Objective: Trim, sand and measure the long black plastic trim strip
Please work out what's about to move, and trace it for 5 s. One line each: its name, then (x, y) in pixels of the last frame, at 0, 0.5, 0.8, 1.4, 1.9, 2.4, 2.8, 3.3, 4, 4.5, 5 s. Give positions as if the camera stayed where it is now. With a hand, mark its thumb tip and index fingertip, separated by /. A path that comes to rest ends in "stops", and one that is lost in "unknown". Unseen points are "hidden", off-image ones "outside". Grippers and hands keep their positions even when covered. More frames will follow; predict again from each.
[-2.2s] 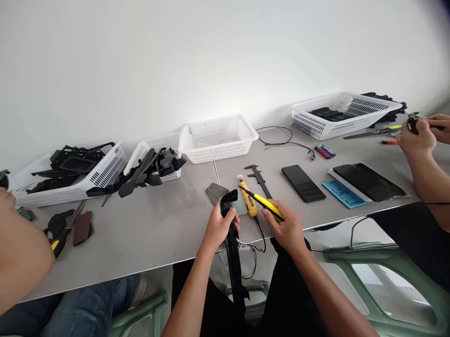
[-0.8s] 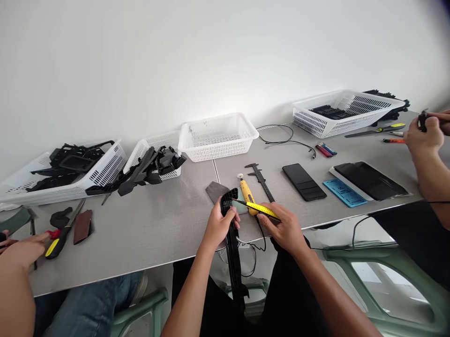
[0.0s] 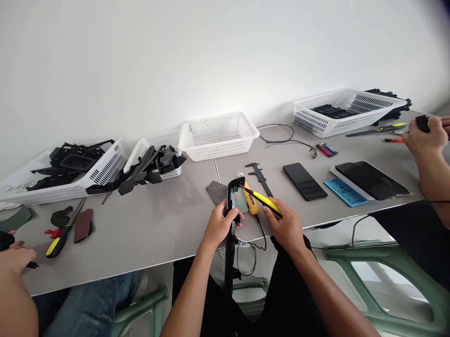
yellow and black utility knife: (264, 200) (260, 209) (261, 207) (262, 211) (262, 206) (261, 208) (259, 210) (258, 207) (260, 208) (260, 207) (264, 210)
left hand: (240, 207)/(239, 199) (236, 204)/(240, 202) (238, 205)/(240, 204) (237, 216)/(242, 203) (237, 213)/(241, 203) (238, 210)/(236, 205) (236, 211)/(233, 206) (237, 211)/(233, 206) (238, 211)/(234, 207) (238, 210)/(235, 207) (240, 214)/(241, 204)
right hand: (264, 205)/(263, 201) (259, 214)/(256, 210) (259, 212)/(256, 207) (260, 214)/(257, 210) (261, 210)/(259, 206) (259, 211)/(259, 209) (257, 215)/(255, 209) (257, 214)/(255, 208) (257, 213)/(256, 207) (258, 212)/(256, 208) (262, 215)/(258, 209)

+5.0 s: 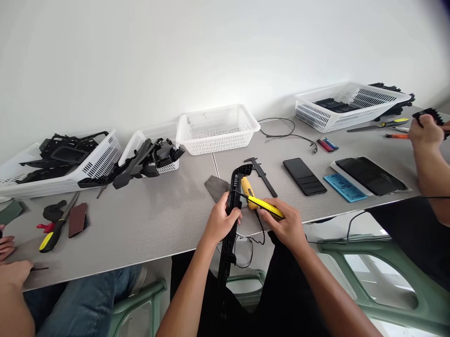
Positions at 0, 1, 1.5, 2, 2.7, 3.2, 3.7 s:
left hand: (238, 209)/(240, 199) (235, 209)/(239, 199) (235, 209)/(238, 201) (236, 208)/(237, 203) (239, 209)/(243, 207) stops
right hand: (261, 210)/(257, 204) (264, 210)/(261, 209) (264, 209)/(261, 207) (260, 206)/(258, 202) (274, 208)/(276, 204) unknown

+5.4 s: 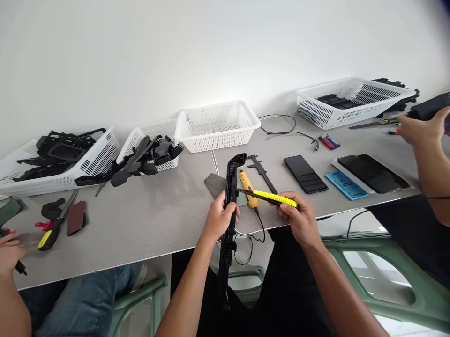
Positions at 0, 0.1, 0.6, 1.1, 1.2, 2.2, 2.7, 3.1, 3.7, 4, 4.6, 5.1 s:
long black plastic trim strip: (229, 230) (228, 230) (234, 225) (237, 224) (238, 225) (238, 226) (237, 227) (237, 227) (236, 229) (232, 230) (231, 230) (236, 228)
yellow and black utility knife: (271, 197) (274, 193) (261, 202) (260, 199) (260, 199) (259, 196) (261, 203) (262, 200) (263, 202) (264, 203) (263, 199) (262, 197)
left hand: (235, 203)/(237, 202) (236, 203)/(237, 201) (237, 204)/(233, 186) (242, 201)/(235, 186) (242, 201)/(236, 186) (240, 203)/(231, 182) stops
right hand: (280, 202)/(277, 200) (281, 201)/(279, 198) (268, 208)/(265, 203) (265, 206)/(258, 197) (264, 206)/(256, 196) (265, 205)/(257, 196) (266, 207)/(258, 201) (267, 207)/(260, 201) (271, 209)/(262, 203) (272, 210)/(263, 205) (272, 206)/(263, 201) (269, 204)/(262, 198)

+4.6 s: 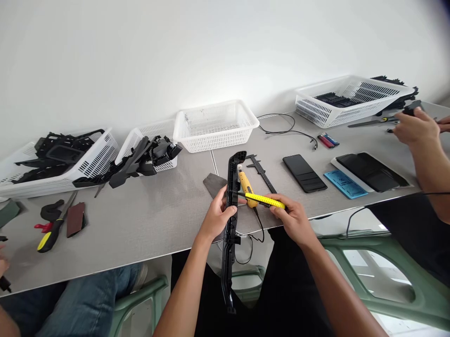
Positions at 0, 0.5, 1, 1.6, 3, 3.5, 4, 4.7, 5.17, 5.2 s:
long black plastic trim strip: (230, 230) (235, 228) (236, 229) (236, 229) (234, 223) (237, 215) stops
yellow and black utility knife: (262, 198) (261, 197) (261, 202) (261, 201) (264, 200) (258, 208) (260, 205) stops
left hand: (238, 206)/(235, 184) (241, 203)/(233, 183) (241, 204)/(232, 183) (240, 205)/(232, 184) (238, 199)/(227, 180) (233, 195)/(220, 178) stops
right hand: (270, 206)/(262, 201) (268, 204)/(261, 198) (266, 205)/(259, 200) (268, 207)/(261, 202) (272, 208)/(265, 204) (258, 213)/(254, 205) (259, 209)/(254, 206) stops

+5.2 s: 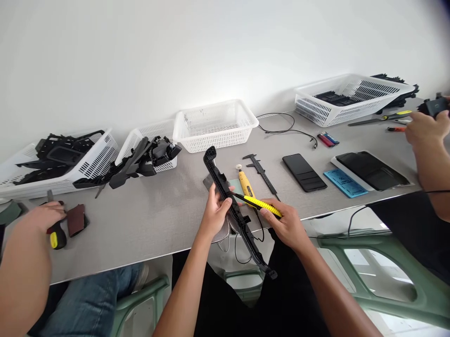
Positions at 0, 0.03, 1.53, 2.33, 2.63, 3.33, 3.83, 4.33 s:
left hand: (233, 195)/(220, 178) (233, 195)/(220, 178) (237, 204)/(226, 181) stops

